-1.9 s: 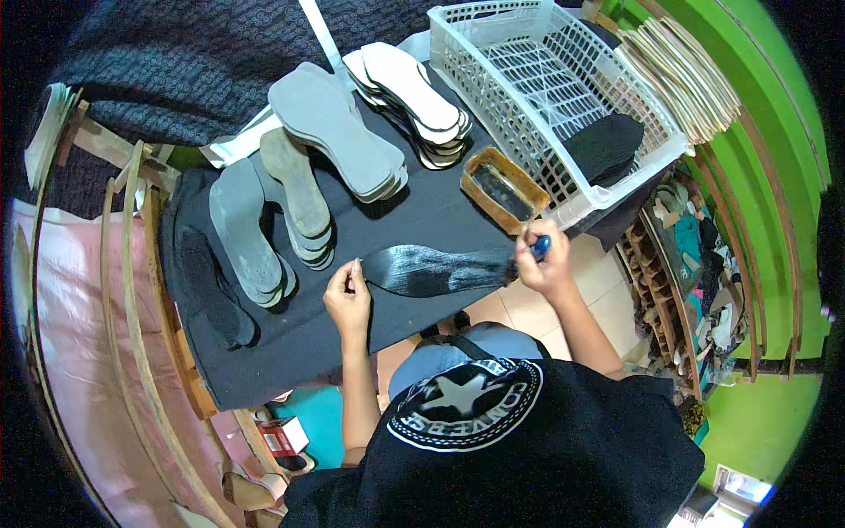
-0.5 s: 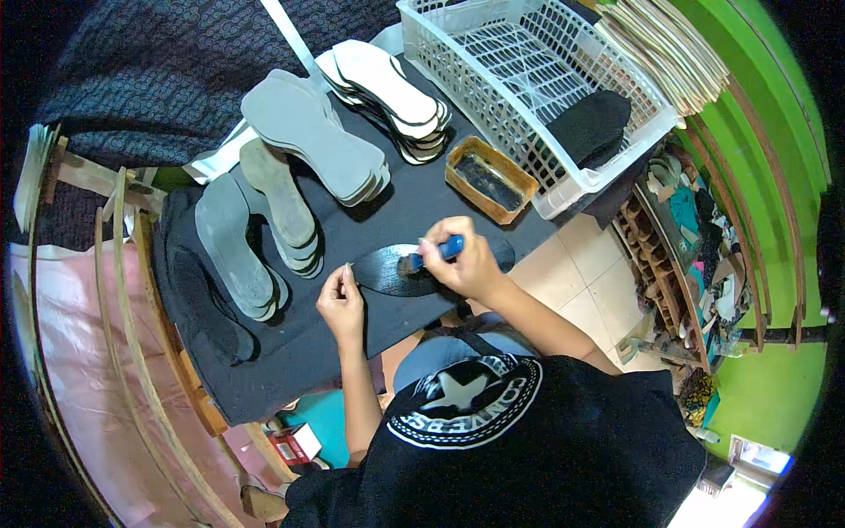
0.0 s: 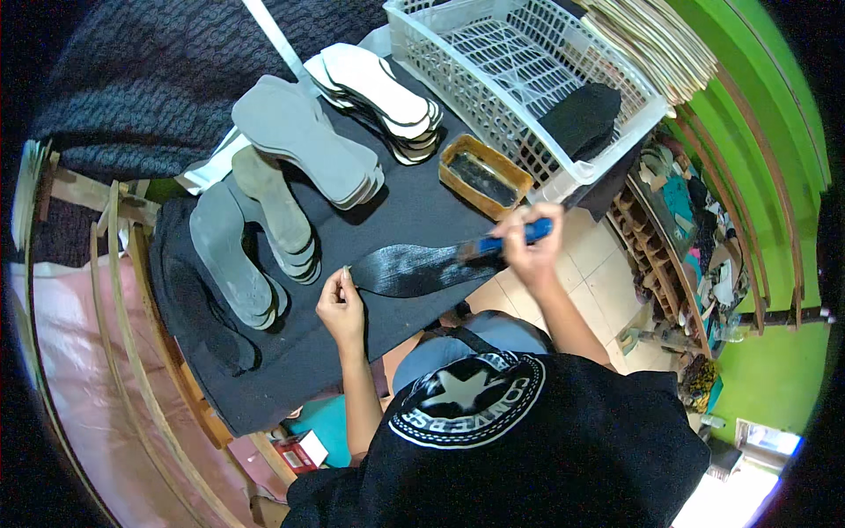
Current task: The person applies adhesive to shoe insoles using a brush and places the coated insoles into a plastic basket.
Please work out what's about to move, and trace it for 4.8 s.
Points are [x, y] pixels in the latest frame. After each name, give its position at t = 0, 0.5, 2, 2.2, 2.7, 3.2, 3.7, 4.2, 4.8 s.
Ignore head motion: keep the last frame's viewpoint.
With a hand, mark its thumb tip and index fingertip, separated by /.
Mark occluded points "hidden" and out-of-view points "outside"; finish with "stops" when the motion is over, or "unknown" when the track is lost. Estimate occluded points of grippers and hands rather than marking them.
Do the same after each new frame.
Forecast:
black insole: [433, 267] [433, 267] [420, 223] [434, 165] [620, 29] [588, 86] [558, 121] [582, 114] [582, 114]
blue-handled brush: [507, 239] [544, 240] [526, 196] stops
left hand: [345, 272]/[348, 271] [345, 273]/[348, 272] [339, 173]/[348, 175] [361, 65]/[367, 78] outside [639, 50]/[629, 55] [609, 86]/[603, 86] [603, 61]/[600, 57] [267, 181]/[265, 161]
right hand: [507, 221]/[526, 218] [549, 226]/[568, 225] [533, 210]/[552, 182] [552, 230]/[569, 196] [646, 222]/[639, 192] [653, 196]/[643, 168] [650, 176]/[639, 153] [658, 147]/[642, 125] [350, 163]/[334, 143]

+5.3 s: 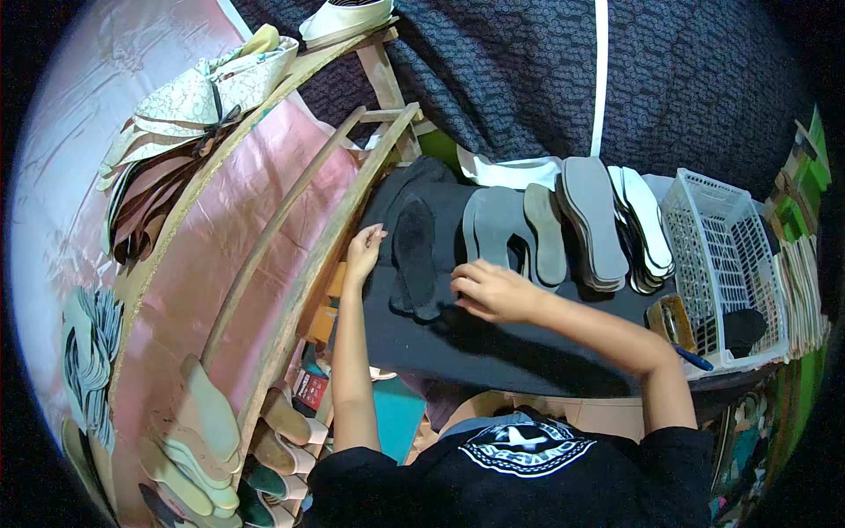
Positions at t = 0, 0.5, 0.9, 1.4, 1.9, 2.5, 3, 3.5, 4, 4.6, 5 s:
blue-handled brush: [687, 354] [687, 354] [687, 354] [687, 354] [687, 354] [687, 354] [687, 354] [687, 354] [688, 342] [696, 350] [687, 320]
black insole: [416, 256] [416, 256] [416, 260] [418, 253] [425, 266] [561, 355] [592, 361] [592, 361] [599, 360] stops
left hand: [381, 232]/[382, 224] [384, 236]/[380, 226] [385, 238]/[380, 228] [372, 239]/[376, 243] [370, 235]/[390, 241] [466, 312]/[494, 327] [492, 326]/[483, 320] [524, 357]/[521, 342] [551, 366]/[540, 332] [552, 379]/[539, 331] [545, 368]/[538, 331]
right hand: [465, 305]/[462, 289] [438, 329]/[449, 303] [443, 316]/[449, 307] [444, 296]/[446, 288] [465, 312]/[465, 301] [634, 375]/[634, 367] [667, 387]/[660, 399] [689, 381]/[711, 376] [685, 348]/[693, 344] [691, 345]/[696, 350] [681, 324]/[689, 324]

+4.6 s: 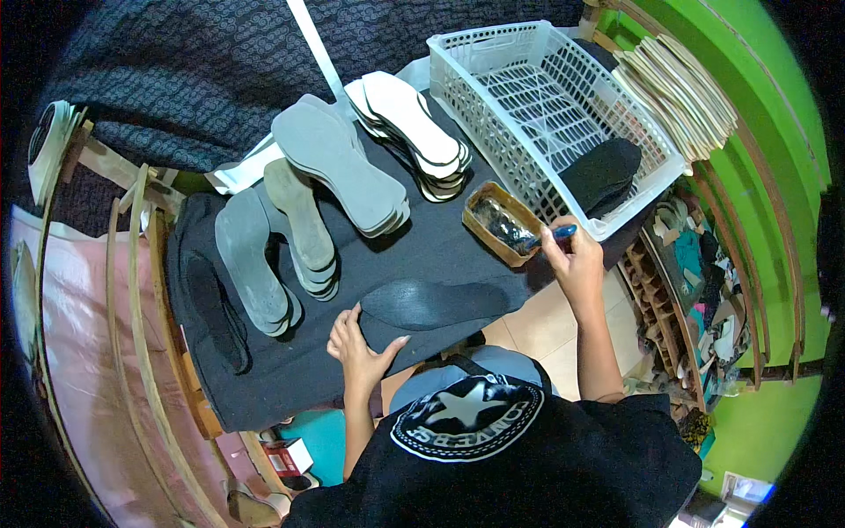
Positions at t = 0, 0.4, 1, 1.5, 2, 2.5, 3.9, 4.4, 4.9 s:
blue-handled brush: [548, 236] [514, 209] [534, 227] [520, 217] [536, 229] [539, 235] [433, 316] [433, 322] [448, 312]
left hand: [406, 342]/[358, 307] [392, 336]/[357, 307] [366, 331]/[358, 307] [360, 329]/[357, 306] [357, 310]/[358, 302] stops
right hand: [540, 231]/[551, 230] [510, 215]/[524, 206] [523, 225]/[536, 230] [523, 221]/[534, 214] [544, 235]/[554, 228] [546, 241]/[552, 234] [438, 324]/[444, 312] [443, 333]/[445, 323] [447, 319]/[454, 307]

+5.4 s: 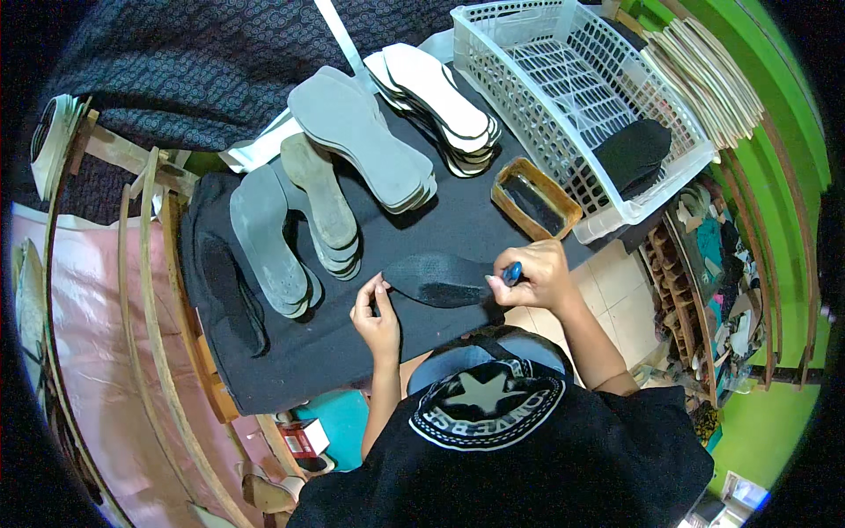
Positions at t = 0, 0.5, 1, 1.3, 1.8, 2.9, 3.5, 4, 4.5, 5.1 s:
blue-handled brush: [504, 277] [505, 276] [508, 267] [455, 267] [476, 258] [506, 248] [538, 262] [500, 289] [500, 293] [520, 290]
left hand: [379, 286]/[381, 277] [380, 286]/[381, 278] [380, 286]/[381, 277] [380, 285]/[382, 276] [379, 285]/[381, 276] [381, 285]/[382, 277] [382, 283]/[375, 274] [405, 305]/[385, 290] [429, 333]/[412, 318] [467, 327]/[446, 313]
right hand: [488, 282]/[502, 276] [487, 276]/[501, 271] [491, 267]/[502, 263] [461, 273]/[466, 260] [474, 259]/[485, 249] [491, 241]/[501, 240] [527, 255]/[539, 255] [508, 289]/[511, 279] [509, 298]/[512, 286] [532, 291]/[533, 281]

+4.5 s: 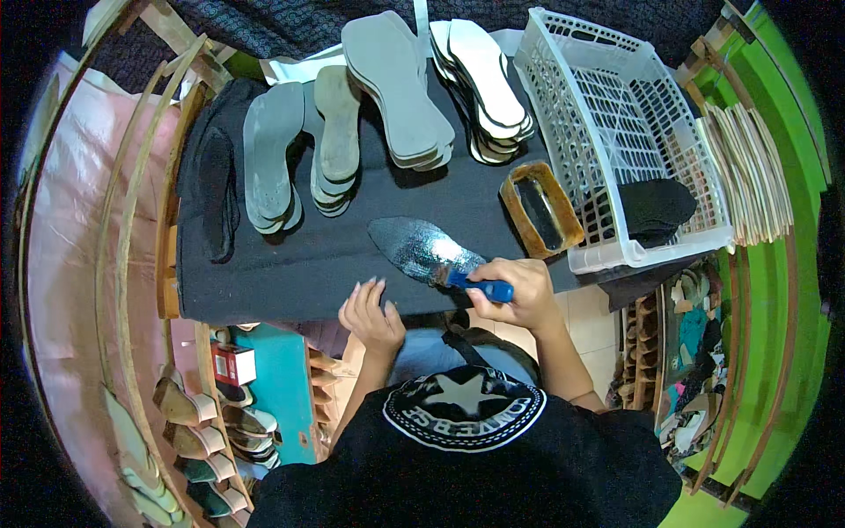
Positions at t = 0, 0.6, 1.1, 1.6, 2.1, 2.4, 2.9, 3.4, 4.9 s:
blue-handled brush: [471, 284] [492, 289] [519, 287] [545, 288] [560, 296] [506, 297] [527, 308] [538, 322] [566, 302]
black insole: [438, 256] [438, 256] [438, 256] [440, 262] [447, 264] [447, 261] [446, 262] [445, 263] [458, 269]
left hand: [388, 302]/[376, 280] [427, 311]/[412, 290] [429, 315]/[413, 292] [363, 257]/[353, 238] [372, 264]/[365, 240] [372, 263]/[365, 240] [371, 262]/[366, 240] [381, 266]/[361, 241] [394, 278]/[364, 245]
right hand: [478, 292]/[486, 280] [504, 294]/[509, 285] [520, 291]/[531, 283] [543, 292]/[552, 284] [553, 291]/[562, 290] [510, 303]/[521, 295] [535, 314]/[541, 309] [540, 326]/[550, 322] [563, 298]/[573, 300]

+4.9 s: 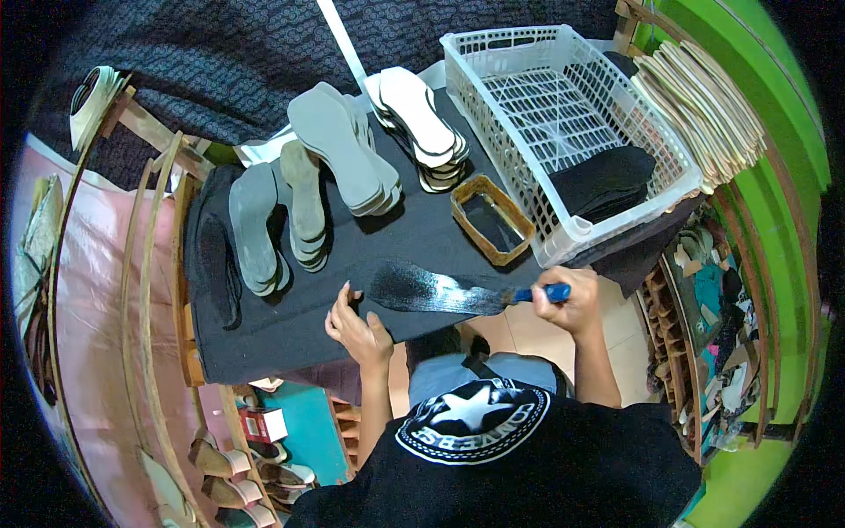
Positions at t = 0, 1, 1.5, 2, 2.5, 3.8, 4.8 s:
blue-handled brush: [535, 294] [476, 281] [479, 283] [488, 296] [524, 284] [504, 270] [531, 278]
left hand: [374, 310]/[346, 287] [372, 306]/[348, 286] [376, 307]/[351, 284] [365, 305]/[348, 283] [339, 282]/[337, 264] [340, 259]/[355, 249] [352, 255]/[357, 246]
right hand: [530, 291]/[541, 290] [469, 287]/[484, 279] [477, 292]/[492, 283] [483, 304]/[498, 297] [538, 283]/[542, 279] [499, 264]/[514, 256] [526, 264]/[540, 254]

